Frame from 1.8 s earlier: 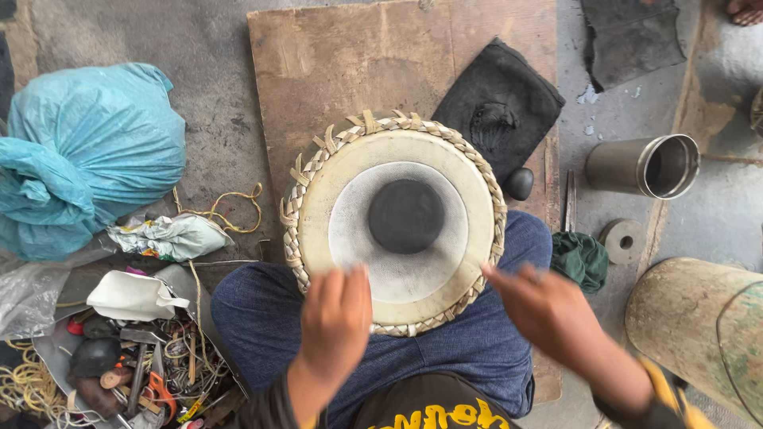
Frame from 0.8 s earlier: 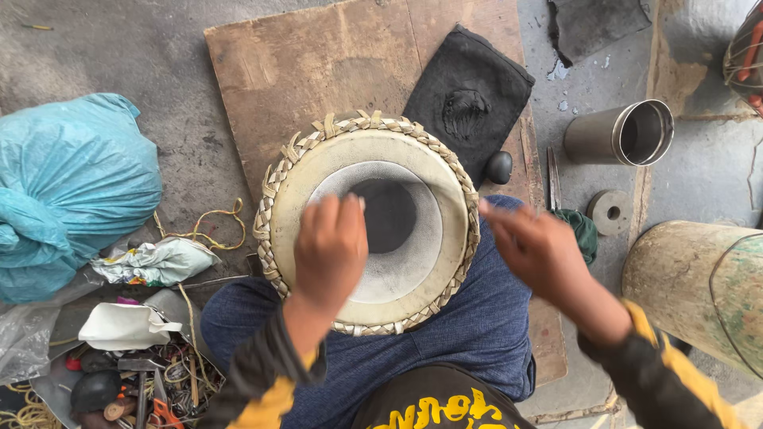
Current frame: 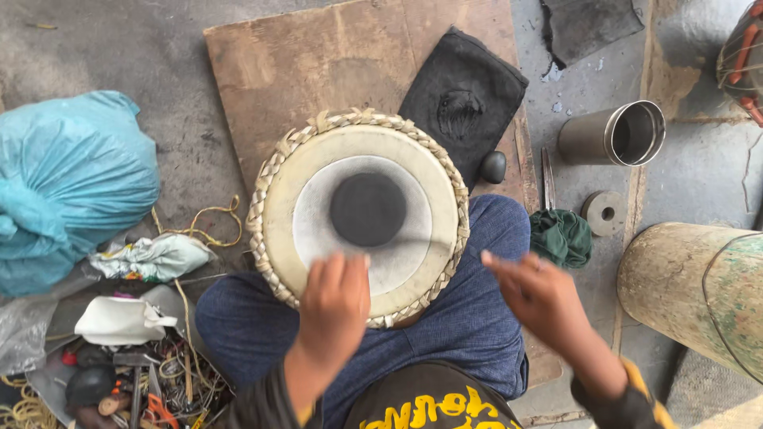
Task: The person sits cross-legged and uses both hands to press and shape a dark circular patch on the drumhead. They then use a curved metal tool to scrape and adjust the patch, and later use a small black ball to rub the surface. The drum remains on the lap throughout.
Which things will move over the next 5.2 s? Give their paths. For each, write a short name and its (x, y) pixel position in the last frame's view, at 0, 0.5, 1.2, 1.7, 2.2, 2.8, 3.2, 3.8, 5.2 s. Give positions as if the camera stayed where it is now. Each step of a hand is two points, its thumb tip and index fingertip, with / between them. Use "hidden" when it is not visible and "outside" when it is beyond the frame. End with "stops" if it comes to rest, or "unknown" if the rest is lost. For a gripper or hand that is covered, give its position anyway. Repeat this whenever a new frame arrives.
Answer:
curved metal scraper blade: (427, 241) (470, 206) (491, 205) (447, 191) (360, 174) (405, 171) (439, 165) (460, 179) (420, 155)
small lump of black paste: hidden hidden (444, 263) (489, 225) (429, 247) (496, 119) (488, 121) (469, 187) (438, 102)
left hand: (366, 252)/(364, 251) (395, 289)/(391, 289) (428, 308)/(422, 311) (419, 290)/(414, 296) (370, 275)/(366, 276) (394, 274)/(390, 275) (416, 270)/(412, 273) (424, 275)/(419, 277) (406, 245)/(402, 249)
right hand: (500, 277)/(484, 251) (468, 272)/(461, 253) (454, 262)/(453, 259) (512, 225)/(506, 219) (443, 249)/(447, 234) (481, 113)/(490, 120) (484, 129)/(487, 117) (484, 186)/(478, 176) (432, 102)/(459, 78)

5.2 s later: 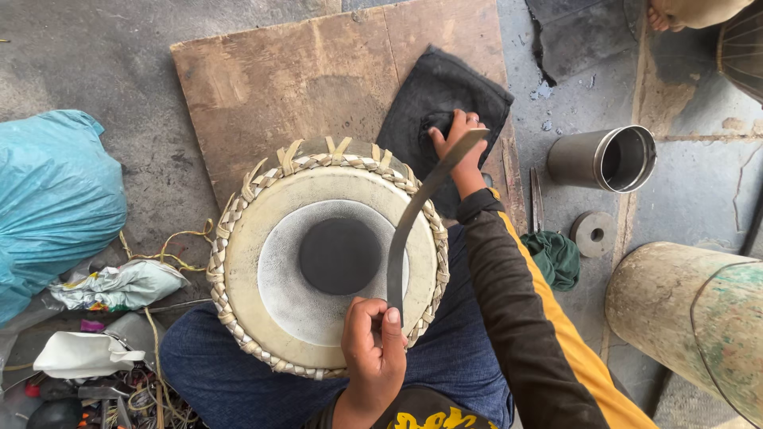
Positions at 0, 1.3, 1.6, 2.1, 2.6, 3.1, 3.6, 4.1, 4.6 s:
curved metal scraper blade: (414, 209) (415, 190) (414, 187) (416, 189) (422, 189) (413, 191) (408, 188) (529, 217) (514, 107)
small lump of black paste: (439, 123) (450, 120) (442, 116) (450, 123) (455, 123) (547, 54) hidden hidden hidden
left hand: (397, 310)/(393, 312) (395, 304)/(391, 305) (395, 302)/(391, 305) (397, 302)/(393, 304) (398, 303)/(394, 304) (389, 305)/(385, 307) (386, 302)/(381, 304) (460, 308)/(455, 305) (459, 321)/(460, 301)
right hand: (433, 122)/(462, 98) (439, 124)/(445, 109) (449, 122)/(453, 108) (445, 123)/(445, 120) (462, 118)/(459, 110) (553, 42)/(559, 42) (532, 114)/(531, 112) (476, 264)/(470, 259) (511, 142)/(514, 142)

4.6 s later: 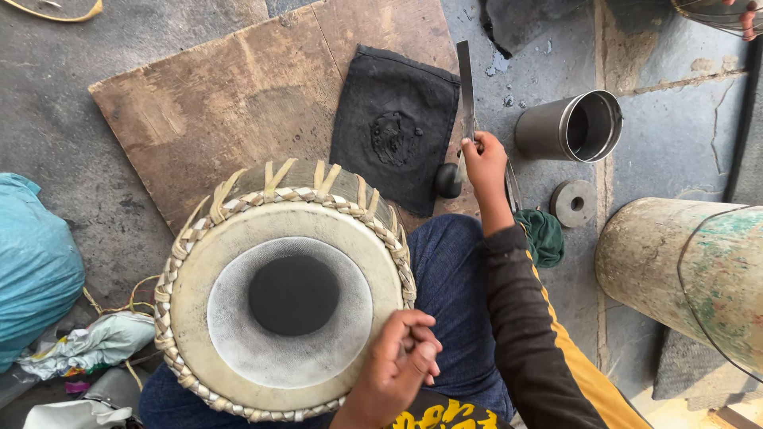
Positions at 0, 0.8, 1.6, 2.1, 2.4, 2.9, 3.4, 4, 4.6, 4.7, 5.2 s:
tabla drum with braided rim: (285, 298) (285, 298) (285, 298) (285, 298) (285, 298) (285, 298) (299, 297) (306, 301) stops
curved metal scraper blade: (467, 101) (432, 62) (407, 110) (441, 104) (445, 107) (420, 147) stops
black cloth: (393, 126) (388, 121) (369, 141) stops
left hand: (434, 351)/(434, 327) (431, 339)/(437, 322) (429, 343)/(437, 326) (427, 343)/(435, 326) (425, 344)/(434, 329) outside/(418, 405) (233, 271)/(205, 222) (229, 276)/(198, 227) (226, 276)/(194, 223) stops
right hand: (472, 135)/(475, 134) (430, 103)/(436, 70) (410, 139)/(422, 109) (432, 119)/(432, 112) (427, 139)/(428, 122) (391, 200)/(395, 183) (366, 347)/(385, 342) (321, 373)/(323, 324) (277, 428)/(281, 334) (284, 385)/(293, 302) (284, 416)/(316, 313)

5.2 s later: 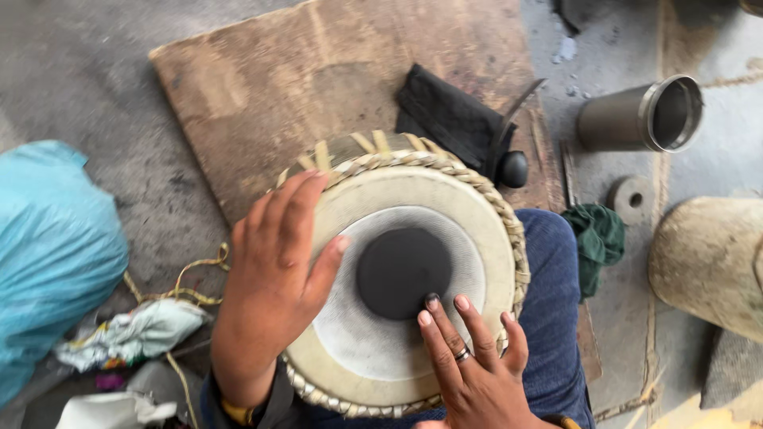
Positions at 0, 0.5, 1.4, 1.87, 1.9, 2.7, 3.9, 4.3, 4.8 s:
tabla drum with braided rim: (398, 279) (398, 276) (394, 275) (401, 270) (405, 269) (404, 270) (406, 276) (395, 267) (407, 267)
left hand: (344, 239)/(319, 172) (347, 238)/(323, 174) (350, 239)/(325, 173) (347, 241)/(320, 179) (347, 242)/(320, 181) (350, 243)/(329, 182) (340, 252)/(323, 194) (339, 242)/(324, 185) (343, 238)/(321, 182)
right hand: (401, 400)/(427, 288) (391, 413)/(413, 300) (393, 356)/(426, 256) (398, 397)/(419, 286) (397, 409)/(411, 295) (395, 382)/(397, 277) (406, 391)/(434, 291) outside/(414, 316) outside/(403, 317)

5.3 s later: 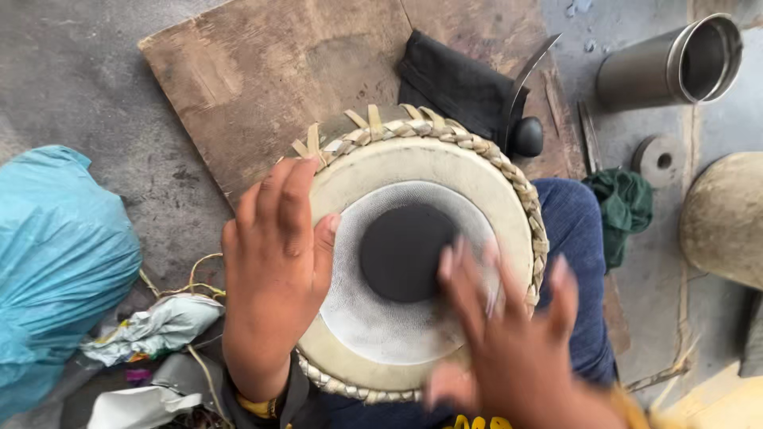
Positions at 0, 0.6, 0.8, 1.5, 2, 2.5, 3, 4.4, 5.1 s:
tabla drum with braided rim: (408, 257) (397, 258) (388, 258) (393, 245) (404, 259) (396, 241) (412, 265) (413, 244) (412, 240)
left hand: (351, 201)/(330, 136) (438, 270)/(397, 192) (465, 297)/(447, 225) (474, 278)/(438, 213) (486, 308)/(436, 251) (464, 253)/(410, 207) (431, 164)/(406, 109) (553, 303)/(588, 239) (572, 340)/(594, 260)
right hand: (404, 374)/(442, 254) (523, 288)/(582, 236) (509, 278)/(558, 224) (526, 282)/(562, 232) (526, 279)/(557, 233) (526, 276)/(555, 232) (518, 281)/(543, 240) (535, 174)/(495, 117) (530, 164)/(488, 110)

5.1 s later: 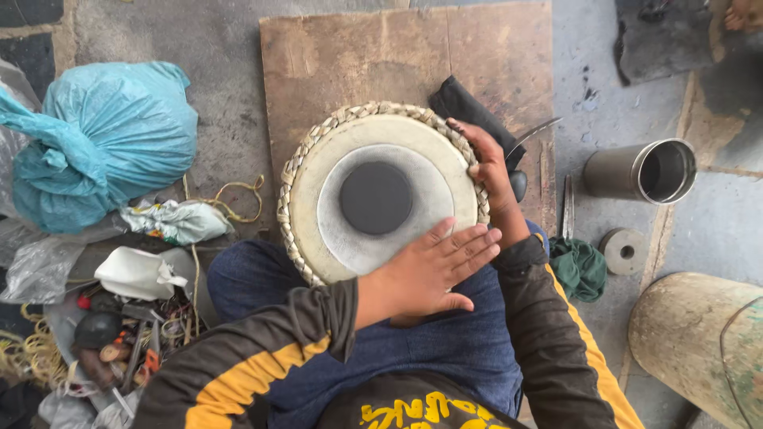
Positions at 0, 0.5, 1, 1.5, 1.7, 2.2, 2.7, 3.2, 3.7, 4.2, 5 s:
tabla drum with braided rim: (384, 205) (397, 216) (390, 214) (389, 208) (393, 201) (396, 200) (394, 207) (391, 210) (395, 201) (404, 177) (395, 185)
left hand: (481, 284)/(499, 208) (402, 192)/(372, 133) (411, 148)/(404, 89) (438, 260)/(440, 205) (399, 224)/(382, 169) (428, 238)/(379, 174) (428, 325)/(393, 263) (422, 344)/(389, 276) (414, 328)/(381, 278) (429, 312)/(408, 241) (439, 247)/(412, 175)
right hand: (482, 161)/(459, 118) (463, 165)/(449, 106) (470, 198)/(484, 173) (467, 190)/(477, 171) (473, 189)/(482, 168) (478, 180)/(487, 159) (480, 213)/(495, 180) (466, 218)/(478, 181) (496, 219)/(504, 181) (487, 207)/(494, 167) (485, 221)/(490, 183)

